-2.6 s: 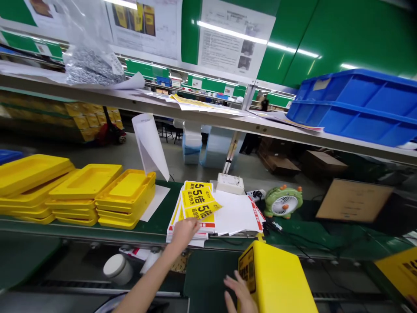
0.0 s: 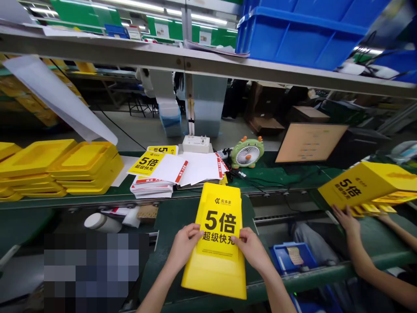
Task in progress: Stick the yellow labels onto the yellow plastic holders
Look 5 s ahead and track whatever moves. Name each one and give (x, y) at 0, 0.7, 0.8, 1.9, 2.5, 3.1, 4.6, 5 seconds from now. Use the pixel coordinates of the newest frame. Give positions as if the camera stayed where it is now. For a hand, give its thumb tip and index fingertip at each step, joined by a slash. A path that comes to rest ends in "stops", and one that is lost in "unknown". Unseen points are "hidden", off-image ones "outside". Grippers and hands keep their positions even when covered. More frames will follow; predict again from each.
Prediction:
yellow plastic holder: (216, 239) (216, 239) (216, 239) (216, 239) (216, 239) (216, 239) (216, 241) (186, 234)
yellow printed label: (220, 226) (221, 223) (221, 223) (221, 229) (220, 226) (220, 226) (220, 227) (168, 225)
left hand: (203, 232)/(203, 233) (204, 227)/(203, 229) (204, 227)/(203, 229) (202, 232)/(202, 232) (202, 244)/(188, 224) (218, 183)/(215, 175) (208, 209)/(198, 203) (162, 212)/(160, 212)
right hand: (232, 236)/(231, 239) (233, 234)/(234, 240) (233, 234)/(234, 239) (235, 238)/(233, 239) (241, 239)/(249, 222) (216, 239)/(215, 221) (231, 252)/(230, 237) (222, 237)/(219, 237)

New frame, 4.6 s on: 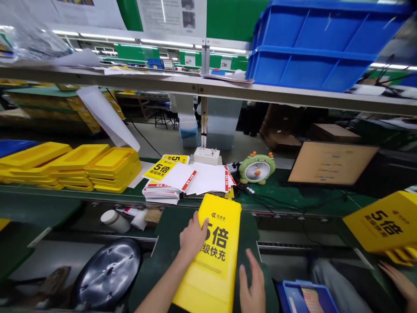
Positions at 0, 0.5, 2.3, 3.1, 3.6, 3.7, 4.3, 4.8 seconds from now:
yellow plastic holder: (210, 256) (182, 244) (201, 252) stops
yellow printed label: (214, 241) (167, 230) hidden hidden hidden hidden hidden hidden
yellow printed label: (161, 170) (161, 170) hidden (187, 218) (157, 215) (139, 206) (165, 202) (199, 243)
white backing sheet with red strip: (173, 175) (173, 175) hidden (232, 217) (201, 199) (201, 189) (207, 180) (207, 180)
left hand: (207, 221)/(198, 214) (164, 218)/(164, 218) (216, 224)/(219, 211) (177, 236)/(184, 236) (131, 212)/(133, 213) (107, 217)/(108, 218) (180, 237)/(184, 217) (183, 248)/(178, 241)
right hand: (224, 272)/(226, 256) (218, 254)/(216, 255) unknown

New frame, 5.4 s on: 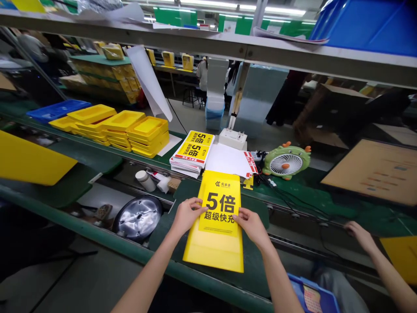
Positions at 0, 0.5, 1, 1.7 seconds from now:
left hand: (207, 208)/(202, 206) (208, 206)/(203, 205) (208, 206)/(203, 205) (230, 233)/(236, 215)
right hand: (233, 216)/(232, 212) (234, 214)/(233, 213) (234, 214)/(234, 213) (235, 235)/(243, 223)

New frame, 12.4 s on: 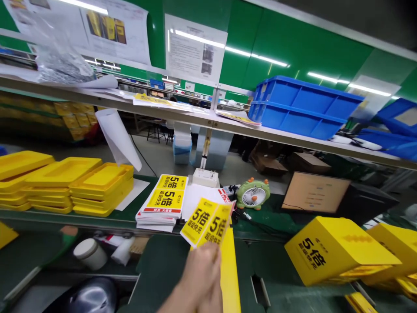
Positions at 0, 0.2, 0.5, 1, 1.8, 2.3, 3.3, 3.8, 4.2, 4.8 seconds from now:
yellow printed label: (218, 226) (220, 249) (220, 269) (219, 261) (224, 258) (226, 256) (217, 276) stops
white backing sheet with red strip: (208, 223) (205, 246) (200, 269) (201, 261) (204, 220) (205, 207) stops
left hand: (217, 248)/(218, 252) (233, 291)/(235, 281) outside/(226, 308) (233, 304)/(236, 290) unknown

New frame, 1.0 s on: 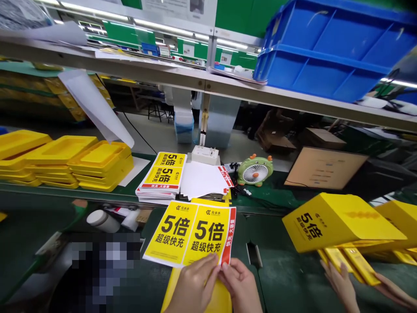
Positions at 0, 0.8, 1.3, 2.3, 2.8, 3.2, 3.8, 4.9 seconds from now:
yellow printed label: (208, 235) (212, 232) (214, 231) (207, 246) stops
white backing sheet with red strip: (192, 233) (198, 196) (200, 183) stops

